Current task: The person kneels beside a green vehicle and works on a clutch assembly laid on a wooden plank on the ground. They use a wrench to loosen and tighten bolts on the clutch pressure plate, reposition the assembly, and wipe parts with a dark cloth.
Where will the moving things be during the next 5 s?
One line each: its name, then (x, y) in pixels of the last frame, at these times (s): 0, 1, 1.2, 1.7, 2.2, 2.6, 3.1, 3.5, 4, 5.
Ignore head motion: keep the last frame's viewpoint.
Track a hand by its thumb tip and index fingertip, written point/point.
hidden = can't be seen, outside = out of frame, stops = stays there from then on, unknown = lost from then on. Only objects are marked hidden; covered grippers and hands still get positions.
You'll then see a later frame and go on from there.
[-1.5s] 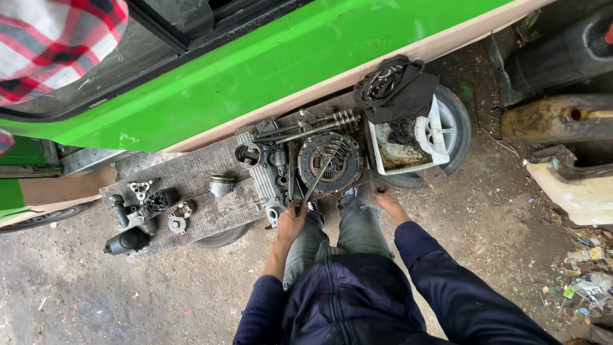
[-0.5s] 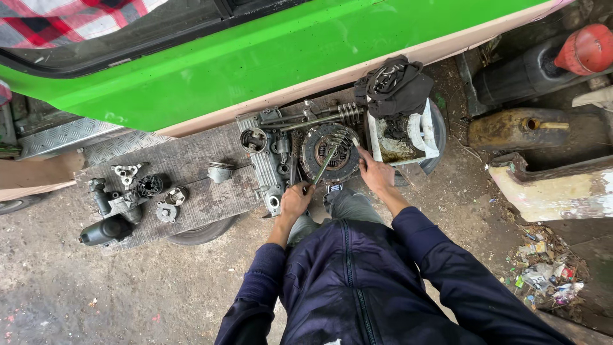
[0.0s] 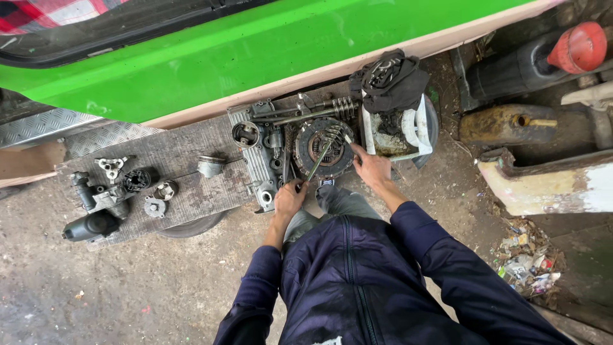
small wire brush: (352, 146) (353, 144) (354, 144) (349, 141) (352, 142) (351, 145) (352, 144) (351, 142) (350, 141) (343, 155)
right hand: (353, 159)/(353, 143) (356, 154)/(355, 140) (358, 153)/(357, 141) (352, 152)/(351, 139) (355, 153)/(355, 141) (352, 157)/(353, 145) (353, 156)/(355, 144) (352, 153)/(354, 141) (350, 150)/(351, 138) (346, 167)/(347, 155)

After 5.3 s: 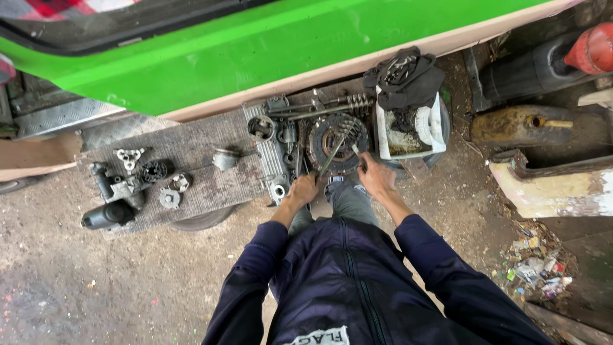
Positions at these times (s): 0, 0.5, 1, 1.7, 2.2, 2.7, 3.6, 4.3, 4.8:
right hand: (359, 167)/(361, 157) (359, 166)/(362, 154) (359, 161)/(359, 149) (360, 160)/(362, 149) (355, 161)/(355, 151) (360, 155)/(360, 146) (359, 160)/(361, 150) (354, 154)/(357, 144) (360, 152)/(360, 142)

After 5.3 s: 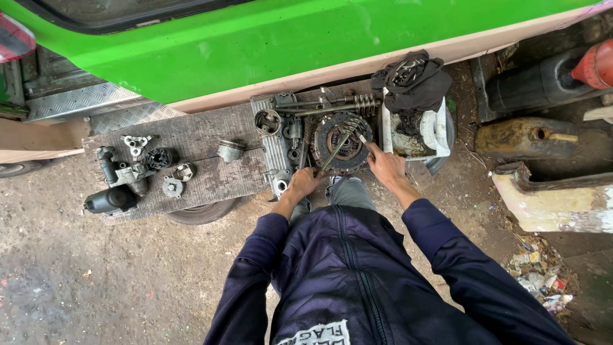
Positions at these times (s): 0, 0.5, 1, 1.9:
right hand: (368, 155)/(368, 143) (365, 151)/(368, 142) (362, 147)/(364, 135) (358, 145)/(359, 131)

